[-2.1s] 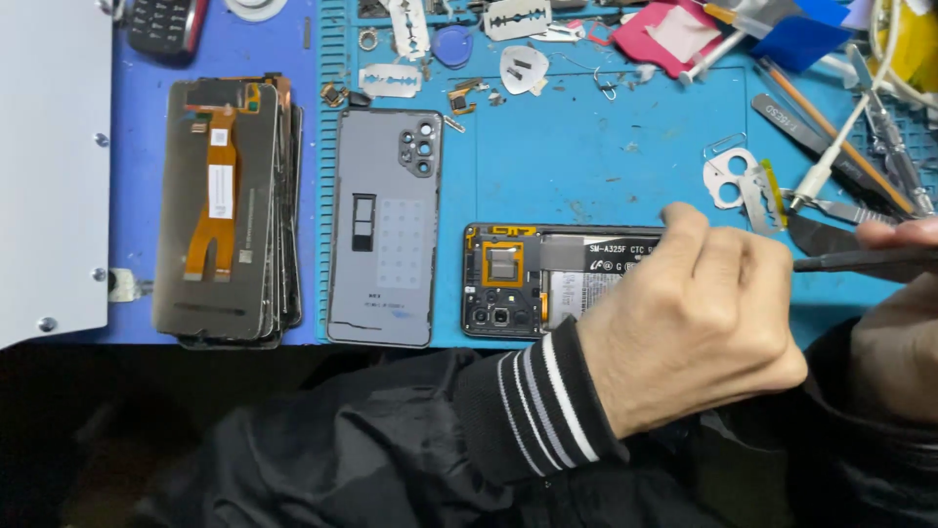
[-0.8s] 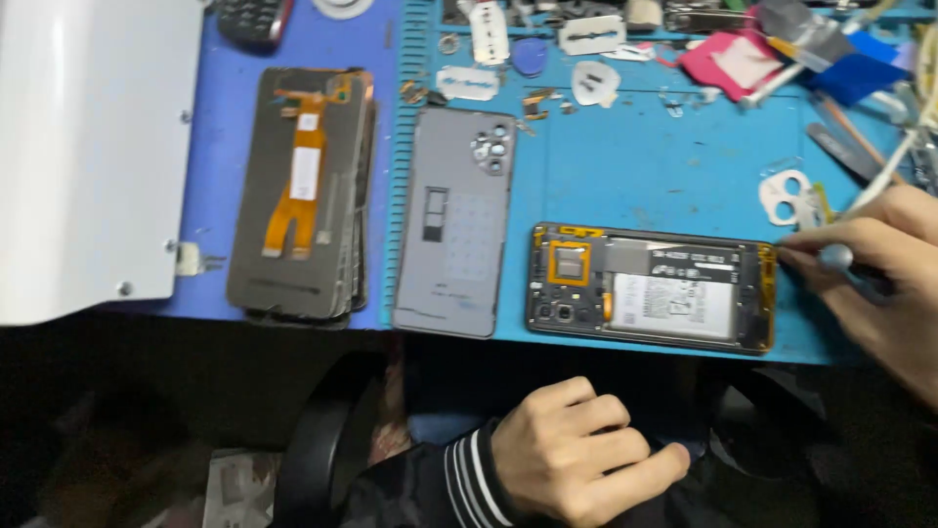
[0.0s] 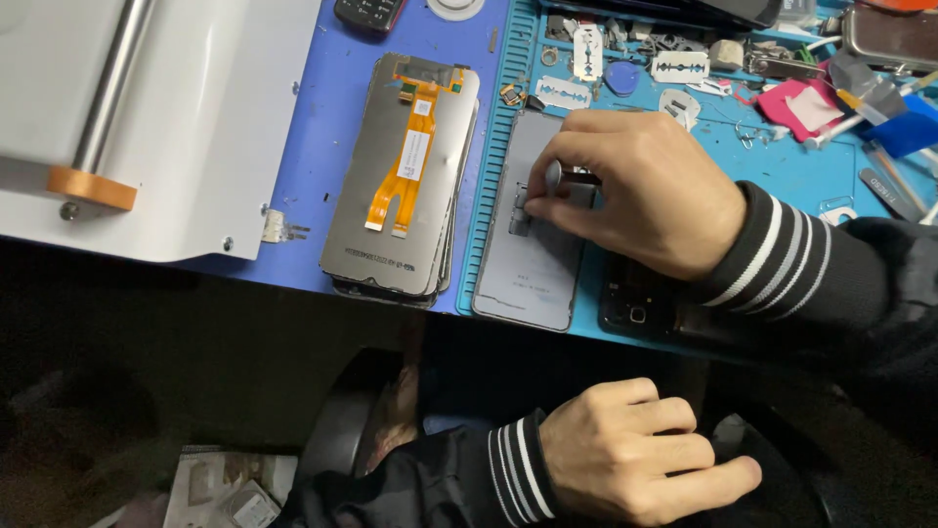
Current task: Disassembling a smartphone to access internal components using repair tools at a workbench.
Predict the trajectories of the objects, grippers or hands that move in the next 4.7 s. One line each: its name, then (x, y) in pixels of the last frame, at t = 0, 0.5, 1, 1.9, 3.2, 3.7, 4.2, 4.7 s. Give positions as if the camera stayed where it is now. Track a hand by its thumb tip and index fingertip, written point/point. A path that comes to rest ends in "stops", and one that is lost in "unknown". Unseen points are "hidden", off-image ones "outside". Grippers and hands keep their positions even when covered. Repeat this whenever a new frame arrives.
black precision screwdriver: (558, 176) (755, 241) outside (913, 301) (921, 297) outside (896, 282) (926, 284)
opened smartphone with exposed battery: (711, 311) (711, 311) (713, 301) (697, 294) (681, 289) stops
left hand: (726, 454)/(752, 466) (756, 378)/(760, 373) (830, 350)/(829, 341) (913, 308)/(864, 284) (794, 276)/(784, 291) (796, 278)/(788, 289) (796, 281)/(794, 293) (808, 274)/(799, 293)

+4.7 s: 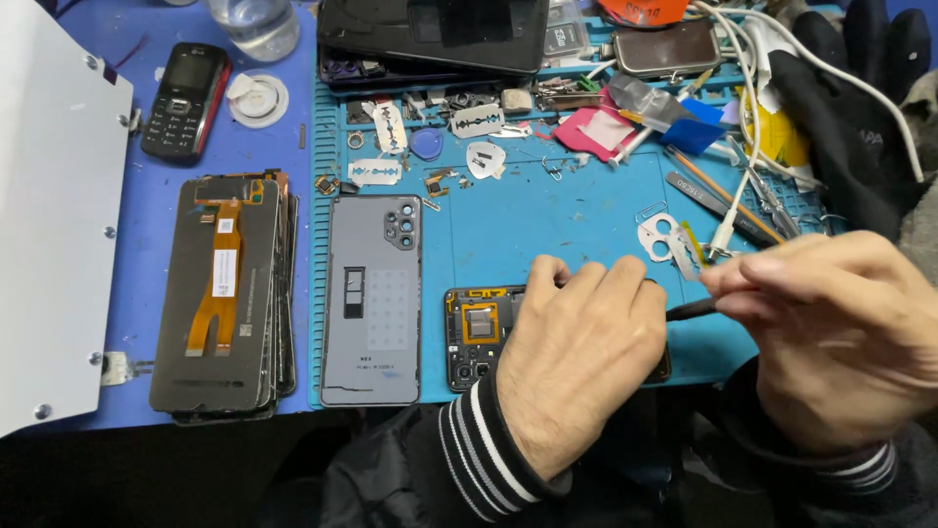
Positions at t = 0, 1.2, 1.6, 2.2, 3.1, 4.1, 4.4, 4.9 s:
black precision screwdriver: (711, 305) (777, 298) (792, 312) (813, 330) (793, 354) (733, 354) (731, 362) (752, 353)
left hand: (639, 307)/(638, 327) (655, 312)/(651, 337) (397, 275)/(411, 281) (486, 305)/(465, 285) (652, 401)/(618, 318) (686, 374)/(716, 339) (716, 368)/(687, 348) (647, 348)/(645, 381)
right hand: (726, 302)/(756, 255) (840, 287)/(814, 233) unknown

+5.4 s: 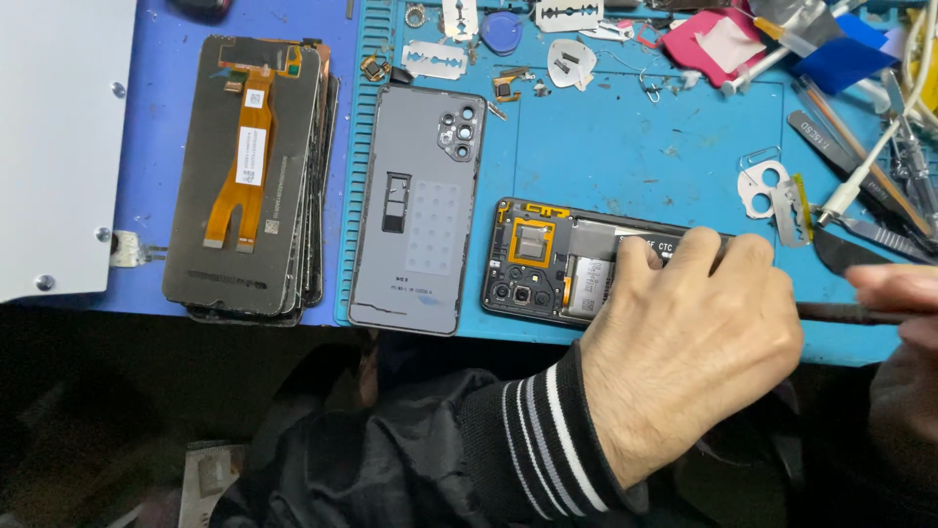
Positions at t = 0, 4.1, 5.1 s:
black precision screwdriver: (857, 314) (886, 308) (904, 341)
opened smartphone with exposed battery: (619, 271) (658, 279) (650, 251)
left hand: (750, 294)/(746, 328) (631, 312)/(610, 269) (720, 325)/(758, 226)
right hand: (932, 343)/(907, 327) outside/(927, 279) (928, 373)/outside

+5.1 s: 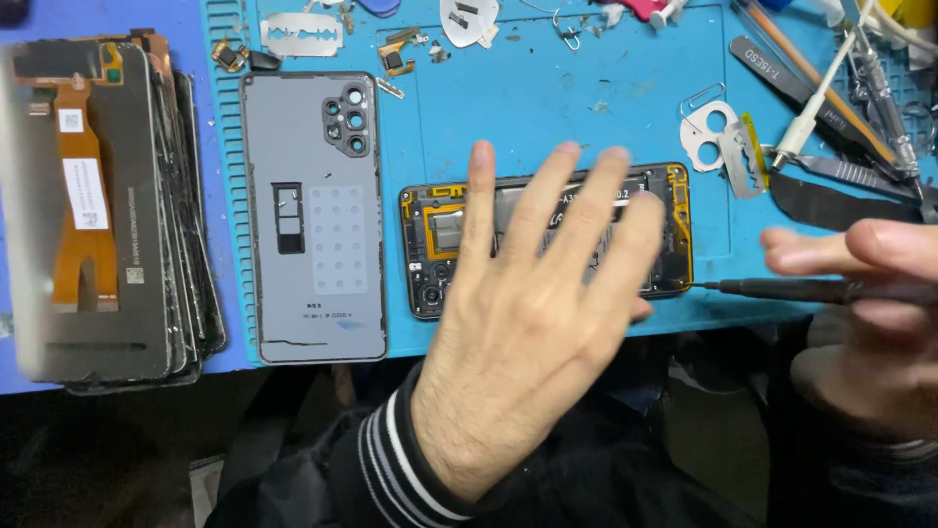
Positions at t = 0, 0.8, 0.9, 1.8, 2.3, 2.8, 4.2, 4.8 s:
black precision screwdriver: (828, 290) (778, 309) (762, 287) (756, 262) (741, 284) (777, 257) (798, 232) hidden
opened smartphone with exposed battery: (547, 241) (518, 261) (518, 261) (521, 232) (520, 236) (522, 238) (498, 241) (468, 268)
left hand: (638, 306)/(644, 200) (764, 327)/(823, 277) (732, 306)/(777, 277) (664, 253)/(648, 253) (658, 259)/(639, 272) (665, 266)/(645, 270) (678, 247)/(656, 285) (110, 188)/(163, 217)
right hand: (856, 320)/(862, 235) (784, 335)/(787, 256) (795, 301)/(773, 252) (813, 311)/(818, 210) (758, 272)/(815, 248) (866, 301)/(829, 190) (880, 262)/(820, 180) unknown

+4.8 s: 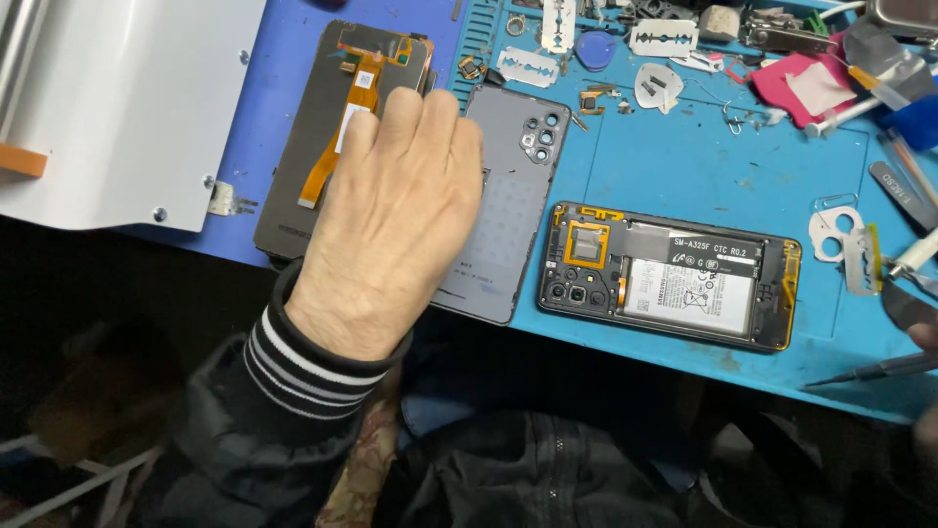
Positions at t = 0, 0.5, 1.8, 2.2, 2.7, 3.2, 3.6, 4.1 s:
black precision screwdriver: hidden hidden (864, 375) (915, 392) (870, 362) (867, 371) (879, 365) (912, 367)
left hand: (434, 144)/(447, 174) (586, 251)/(612, 213) (843, 376)/(856, 361) (836, 391)/(881, 359) (778, 318)/(759, 348) (776, 325)/(757, 339) (765, 331)/(749, 332) (761, 330)/(745, 331)

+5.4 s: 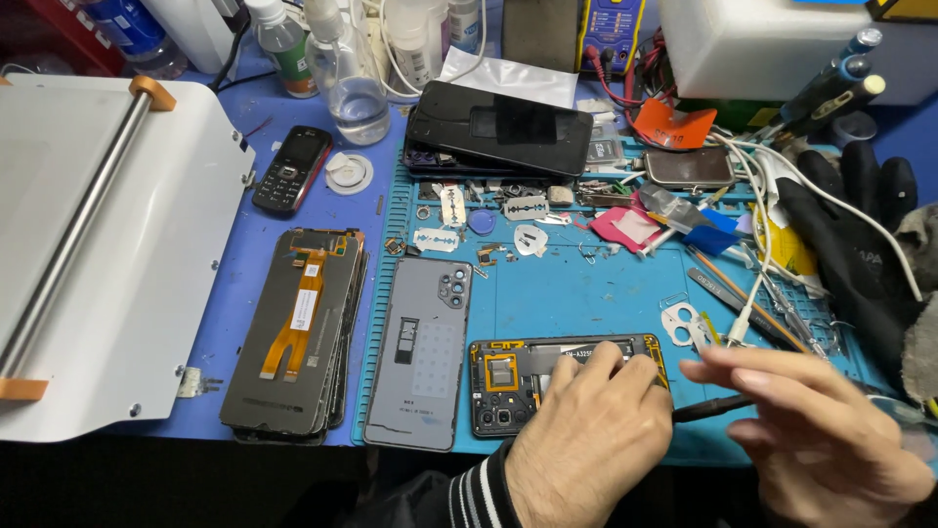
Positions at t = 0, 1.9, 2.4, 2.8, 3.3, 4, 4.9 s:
black precision screwdriver: (721, 405) hidden (789, 387) (777, 383) (737, 394) (733, 437) (725, 403)
opened smartphone with exposed battery: (569, 386) (565, 395) (587, 394) (598, 397) (582, 403) stops
left hand: (640, 413)/(640, 413) (389, 319)/(390, 324) (651, 449)/(623, 362) (693, 444)/(661, 355) (693, 410)/(699, 357) (672, 425)/(699, 410) (631, 407)/(648, 404)

